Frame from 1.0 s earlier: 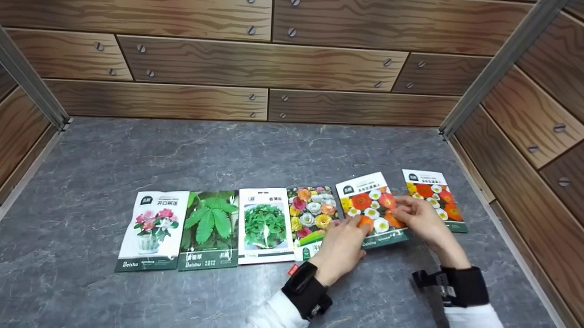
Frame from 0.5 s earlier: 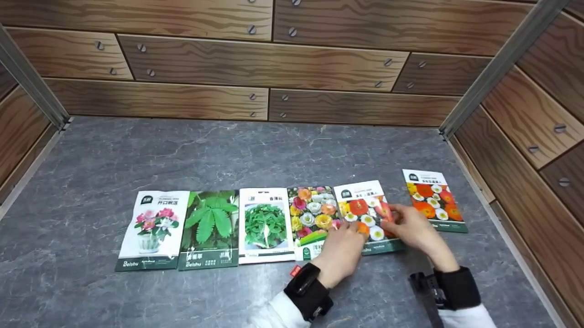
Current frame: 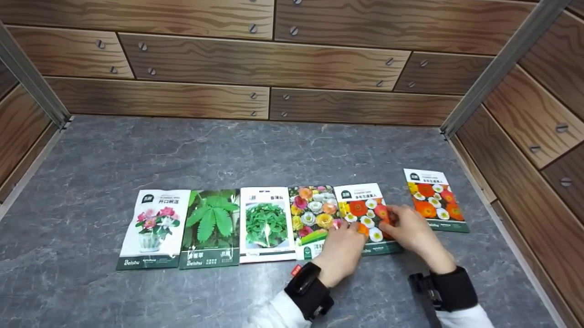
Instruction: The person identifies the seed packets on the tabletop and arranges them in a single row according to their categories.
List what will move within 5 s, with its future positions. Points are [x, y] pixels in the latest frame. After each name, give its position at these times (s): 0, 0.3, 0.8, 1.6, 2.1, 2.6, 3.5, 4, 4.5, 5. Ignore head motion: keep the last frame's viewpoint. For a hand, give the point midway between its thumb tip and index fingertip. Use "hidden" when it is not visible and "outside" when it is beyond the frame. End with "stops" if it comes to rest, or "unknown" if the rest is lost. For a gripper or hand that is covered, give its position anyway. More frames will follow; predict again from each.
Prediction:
orange and white poppy seed packet: [435, 199] [435, 199] [435, 199] [435, 199] [432, 198] [430, 198] [375, 182] [389, 189] [414, 195] [418, 210]
left hand: [365, 250] [364, 249] [363, 249] [377, 228] [375, 212] [372, 208] [357, 195] [372, 203] [410, 227] [408, 247]
right hand: [388, 219] [387, 220] [386, 220] [410, 209] [446, 209] [458, 206] [406, 193] [416, 189] [435, 197] [441, 210]

